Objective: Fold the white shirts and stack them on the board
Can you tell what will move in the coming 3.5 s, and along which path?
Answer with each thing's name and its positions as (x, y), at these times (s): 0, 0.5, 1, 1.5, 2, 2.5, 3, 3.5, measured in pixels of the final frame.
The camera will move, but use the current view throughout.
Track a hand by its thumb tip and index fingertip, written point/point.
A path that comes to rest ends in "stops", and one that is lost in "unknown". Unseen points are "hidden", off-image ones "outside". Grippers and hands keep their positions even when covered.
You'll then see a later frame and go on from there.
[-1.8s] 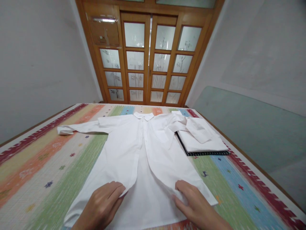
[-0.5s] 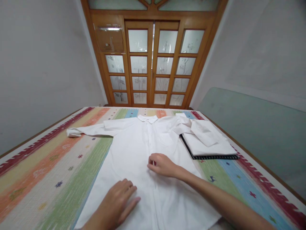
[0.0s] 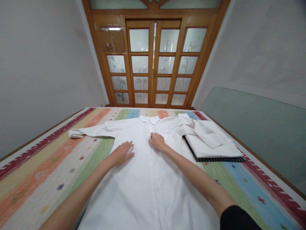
left hand: (133, 154)/(134, 147) (147, 137)/(147, 137) (148, 133)/(147, 134) (148, 131)/(148, 133) (146, 131)/(149, 132) (147, 136)/(149, 133) (140, 178)/(140, 161) (112, 189)/(110, 173)
right hand: (150, 139)/(151, 138) (150, 135)/(151, 133) (152, 124)/(151, 127) (151, 126)/(150, 128) (150, 129)/(147, 130) stops

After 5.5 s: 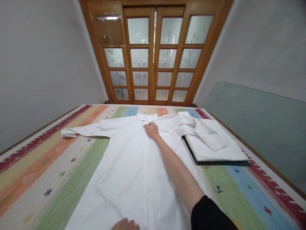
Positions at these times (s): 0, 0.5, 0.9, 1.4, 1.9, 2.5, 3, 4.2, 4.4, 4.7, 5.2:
right hand: (146, 128)/(144, 127) (146, 128)/(144, 126) (150, 128)/(147, 126) (148, 127)/(146, 123) (145, 121)/(146, 121) (149, 119)/(147, 121) (151, 118)/(149, 119) (150, 120)/(145, 119) stops

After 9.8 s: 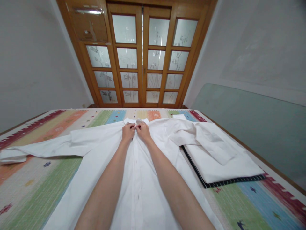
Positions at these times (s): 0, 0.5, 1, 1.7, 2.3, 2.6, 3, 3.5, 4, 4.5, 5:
left hand: (135, 127)/(137, 126) (134, 126)/(136, 126) (135, 125)/(136, 126) (135, 125)/(136, 126) (134, 124)/(136, 126) (134, 125)/(135, 126) (133, 126)/(127, 118) (133, 126)/(129, 124) (132, 127)/(131, 125) (128, 132)/(124, 126) (128, 136)/(125, 130)
right hand: (137, 127)/(136, 128) (136, 127)/(135, 128) (137, 126)/(136, 128) (137, 125)/(137, 127) (136, 126)/(134, 126) (136, 126)/(134, 126) (143, 126)/(142, 121) (139, 128)/(138, 128) (136, 129)/(139, 124) (136, 131)/(141, 125) (136, 142)/(138, 135)

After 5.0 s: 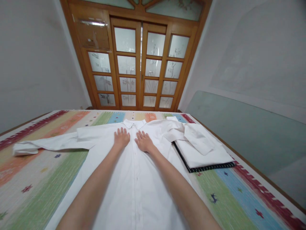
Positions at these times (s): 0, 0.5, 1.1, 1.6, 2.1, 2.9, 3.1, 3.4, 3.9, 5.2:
left hand: (128, 134)/(125, 130) (133, 141)/(135, 139) stops
right hand: (135, 139)/(137, 133) (135, 139)/(135, 135) (140, 132)/(139, 132) (139, 129)/(140, 124) (140, 130)/(145, 126) (141, 129)/(145, 124) (143, 127)/(149, 123) (145, 126)/(150, 123) (148, 130)/(146, 126) (144, 127)/(144, 124)

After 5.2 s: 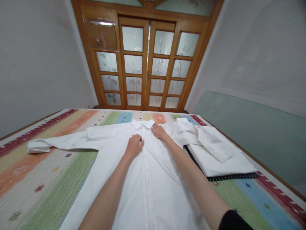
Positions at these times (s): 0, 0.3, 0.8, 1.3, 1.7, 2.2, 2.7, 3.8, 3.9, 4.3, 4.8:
right hand: (152, 128)/(152, 124) (152, 128)/(153, 124) (153, 135)/(156, 129) (149, 135)/(147, 136) (144, 139)/(145, 141) (147, 140)/(147, 142) (147, 139)/(147, 143) (147, 139)/(146, 143) (147, 139)/(146, 142) (146, 142)/(145, 142) (145, 142)/(144, 142)

